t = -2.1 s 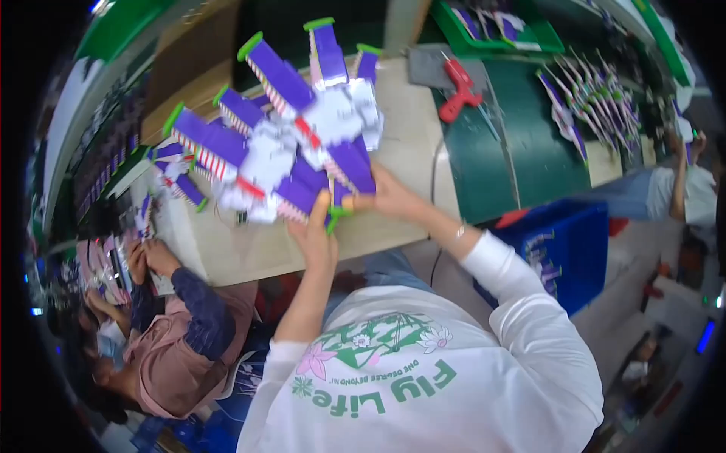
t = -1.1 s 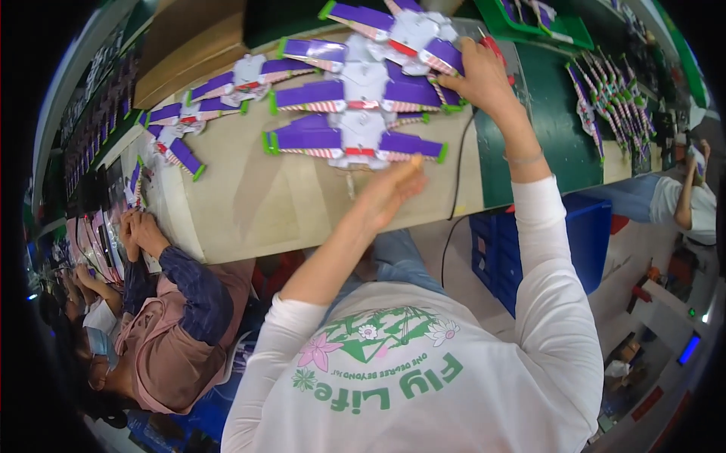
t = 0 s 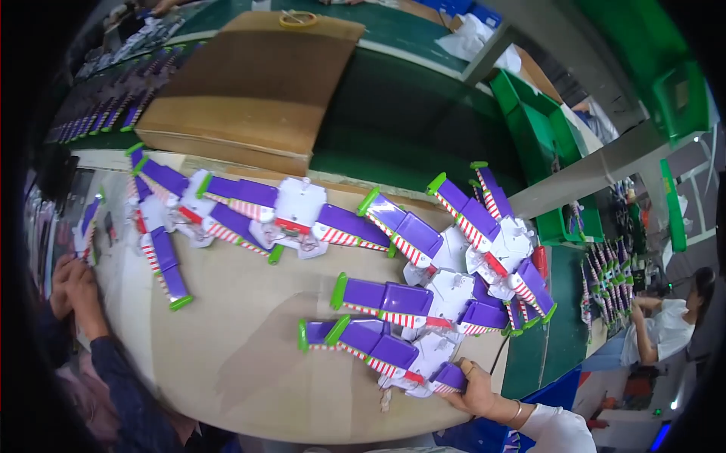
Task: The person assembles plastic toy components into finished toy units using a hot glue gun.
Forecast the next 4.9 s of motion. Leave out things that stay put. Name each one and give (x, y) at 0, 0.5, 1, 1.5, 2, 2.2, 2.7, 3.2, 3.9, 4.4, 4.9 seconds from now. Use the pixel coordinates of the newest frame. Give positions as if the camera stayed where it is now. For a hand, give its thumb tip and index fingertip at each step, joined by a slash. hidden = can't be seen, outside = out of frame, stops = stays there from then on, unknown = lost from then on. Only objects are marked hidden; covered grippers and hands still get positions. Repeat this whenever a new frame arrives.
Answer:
purple and white toy wing assembly: (424, 362) (403, 350) (354, 349) (342, 339) (351, 360) (356, 382) (353, 382) stops
left hand: (244, 336)/(251, 327) (376, 381)/(374, 366) (301, 418)/(293, 401) (351, 415)/(335, 406) (349, 400)/(337, 398) (363, 429)/(350, 420) (345, 429)/(323, 421) (357, 433)/(355, 426) (354, 414)/(342, 415) (348, 413)/(336, 424) (346, 414)/(340, 424)
right hand: (435, 393)/(454, 371) (442, 375)/(453, 362) (416, 387)/(421, 367) (409, 367)/(405, 351) (406, 379)/(396, 363) (409, 408)/(414, 395) (365, 423)/(361, 406) (364, 422)/(371, 407) (368, 420)/(367, 414) (357, 410)/(361, 406) (356, 406)/(363, 405)

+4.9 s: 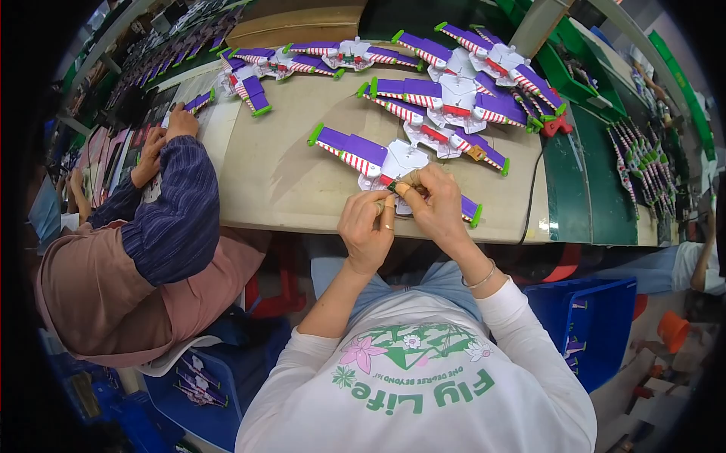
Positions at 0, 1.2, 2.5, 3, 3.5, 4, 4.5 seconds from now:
purple and white toy wing assembly: (399, 170) (406, 181) (423, 160) (416, 183) (333, 167) (215, 119) (165, 128)
purple and white toy wing assembly: (438, 134) (438, 134) (438, 134) (438, 134) (431, 131) (392, 156) (405, 161)
left hand: (391, 200)/(384, 207) (383, 177)/(372, 179) (380, 182)/(367, 192) (363, 174)/(347, 146) (305, 204)/(288, 178) (233, 151)/(206, 147) (371, 167)/(357, 138)
right hand: (401, 188)/(408, 189) (400, 190)/(402, 189) (397, 198)/(394, 192) (446, 169)/(446, 154) (460, 160)/(477, 133) (445, 193)/(441, 170) (457, 183)/(454, 159)

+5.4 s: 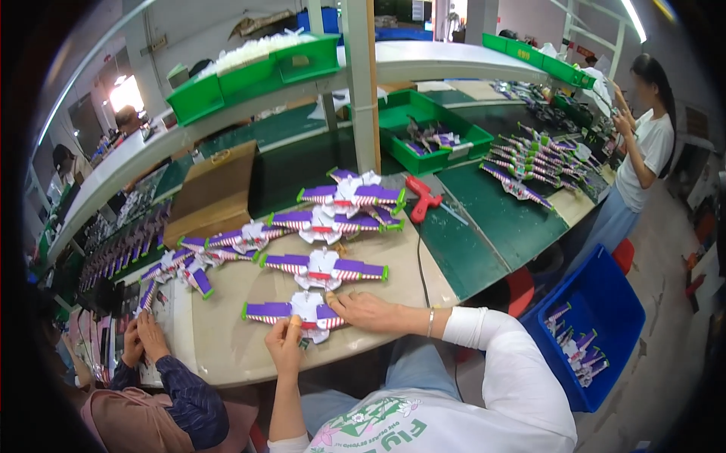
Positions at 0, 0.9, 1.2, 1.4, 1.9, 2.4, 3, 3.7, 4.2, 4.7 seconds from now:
left hand: (298, 320)/(299, 334) (321, 346)/(319, 342) (323, 341)/(315, 341) (325, 339)/(313, 335) (318, 339)/(309, 339) (309, 335)/(305, 345) (307, 336)/(305, 341) (306, 346)/(301, 345) (298, 328)/(291, 334) (294, 329)/(292, 340)
right hand: (344, 313)/(330, 296) (326, 342)/(316, 317) (324, 347)/(312, 328) (319, 345)/(313, 336) (318, 329)/(321, 326) (312, 325)/(319, 322) (312, 323)/(318, 320) (310, 334)/(308, 328) stops

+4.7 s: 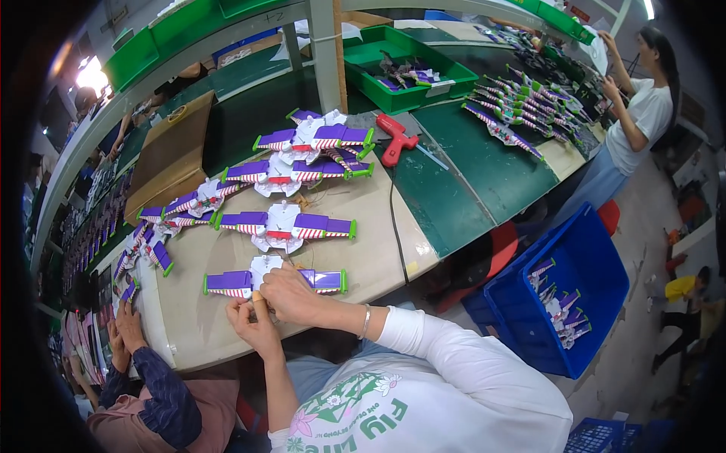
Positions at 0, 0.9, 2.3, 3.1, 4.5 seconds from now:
purple and white toy wing assembly: (269, 277) (262, 280) (262, 301) (265, 309) hidden
purple and white toy wing assembly: (280, 226) (280, 226) (270, 256) (276, 224) (274, 262)
left hand: (257, 298)/(257, 311) (264, 290)/(260, 304) (256, 306)/(231, 312) (251, 345)/(236, 316) (272, 299)/(250, 285)
right hand: (271, 301)/(271, 299) (278, 293)/(280, 292) (298, 282)/(301, 246) (299, 246)/(298, 247) (324, 267)/(302, 240)

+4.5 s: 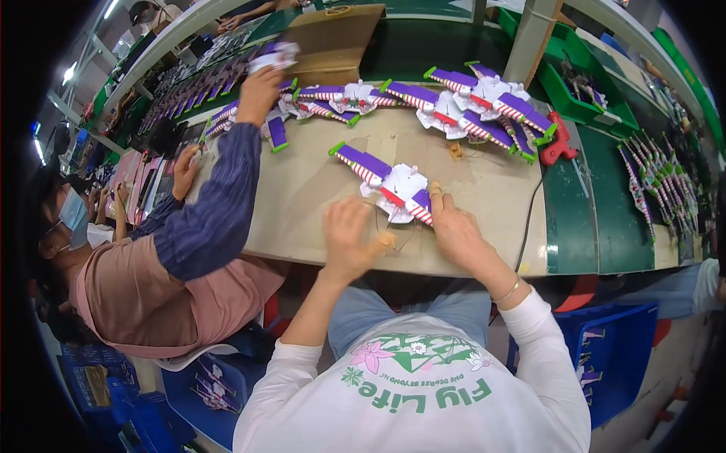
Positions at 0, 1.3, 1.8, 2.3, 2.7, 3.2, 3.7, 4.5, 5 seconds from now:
purple and white toy wing assembly: (399, 193) (398, 199) (393, 201) (395, 200) (393, 200) (392, 198) (389, 198) (388, 198) (370, 134)
left hand: (385, 228)/(369, 203) (391, 252)/(378, 235) (394, 235)/(389, 234) (392, 230)/(382, 220) (391, 228)/(379, 233) (387, 225)/(381, 225) (382, 226)/(378, 227) (353, 202)/(338, 176) (350, 171)/(331, 148)
right hand: (445, 223)/(438, 186) (409, 240)/(403, 202) (403, 242)/(403, 203) (404, 226)/(404, 224) (401, 217)/(403, 212) (400, 215)/(405, 213) (395, 215)/(402, 216) (391, 221)/(390, 216) (514, 128)/(520, 96)

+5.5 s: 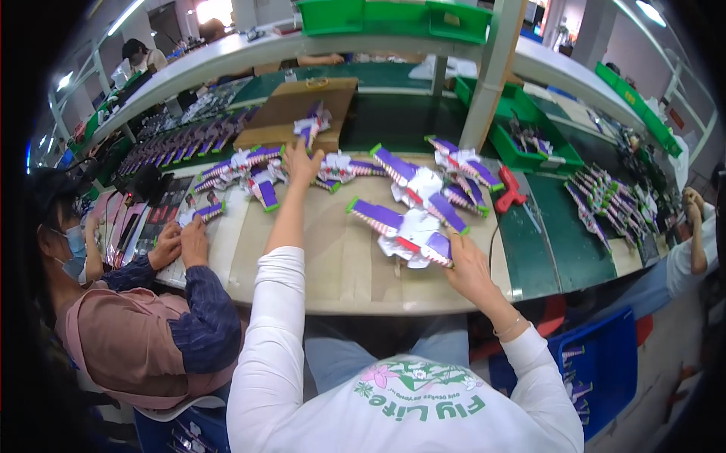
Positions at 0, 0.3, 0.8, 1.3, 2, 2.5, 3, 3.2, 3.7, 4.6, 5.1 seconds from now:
purple and white toy wing assembly: (414, 236) (388, 246) (383, 253) (383, 251) (376, 256) (374, 258) stops
left hand: (314, 155)/(296, 138) (329, 219)/(325, 215) (351, 244)/(338, 226) (385, 280)/(376, 269) (389, 308)/(374, 280) (384, 304)/(374, 293) (377, 297)/(375, 287) (379, 299)/(378, 292) (386, 301)/(370, 279) (378, 290)/(370, 298) (375, 291)/(371, 294)
right hand: (447, 263)/(447, 231) (425, 270)/(426, 254) (422, 269)/(422, 258) (418, 265)/(417, 255) (395, 297)/(380, 260) (393, 274)/(397, 252) (395, 286)/(401, 261) (387, 298)/(391, 267) (393, 291)/(392, 288) (382, 277)/(387, 274) (384, 278)/(387, 275)

